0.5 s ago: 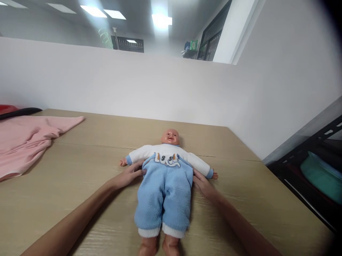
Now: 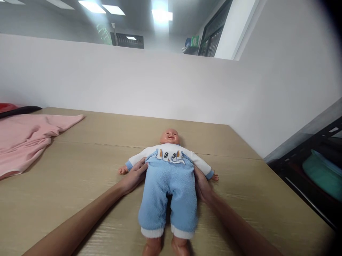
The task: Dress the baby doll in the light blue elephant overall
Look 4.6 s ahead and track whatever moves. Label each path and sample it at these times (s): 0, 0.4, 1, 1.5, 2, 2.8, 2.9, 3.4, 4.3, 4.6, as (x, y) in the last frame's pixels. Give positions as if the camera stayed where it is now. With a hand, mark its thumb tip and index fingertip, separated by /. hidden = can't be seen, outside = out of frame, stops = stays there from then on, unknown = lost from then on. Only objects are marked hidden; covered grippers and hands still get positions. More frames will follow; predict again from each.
light blue elephant overall: (169, 187) (167, 196) (167, 192) (166, 190) (172, 193) (170, 190) stops
left hand: (150, 163)/(155, 157) (153, 165)/(153, 166) (150, 166)/(153, 164) (150, 159)/(152, 159) (149, 165)/(153, 165) (150, 158)/(153, 159) (150, 157)/(152, 157) (151, 166)/(151, 167) (148, 157)/(149, 159) (146, 160)/(147, 159)
right hand: (191, 165)/(185, 162) (190, 169)/(188, 170) (189, 170)/(186, 167) (191, 164)/(186, 160) (193, 163)/(188, 160) (193, 162)/(191, 161) (192, 163)/(189, 161) (191, 165)/(191, 166) (186, 151)/(186, 151) (149, 148)/(147, 147)

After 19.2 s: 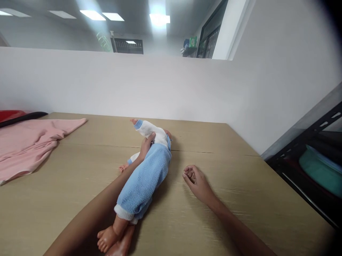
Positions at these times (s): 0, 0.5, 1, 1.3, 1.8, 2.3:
baby doll in a white shirt: hidden (159, 173) (166, 176) (172, 176) stops
light blue elephant overall: hidden (158, 185) (166, 187) (172, 188) (172, 187) (170, 186)
right hand: (185, 173)/(186, 172) (184, 173)/(185, 172) (196, 162)/(190, 161) (216, 154)/(201, 155) (202, 161)/(197, 158) (189, 166)/(191, 156)

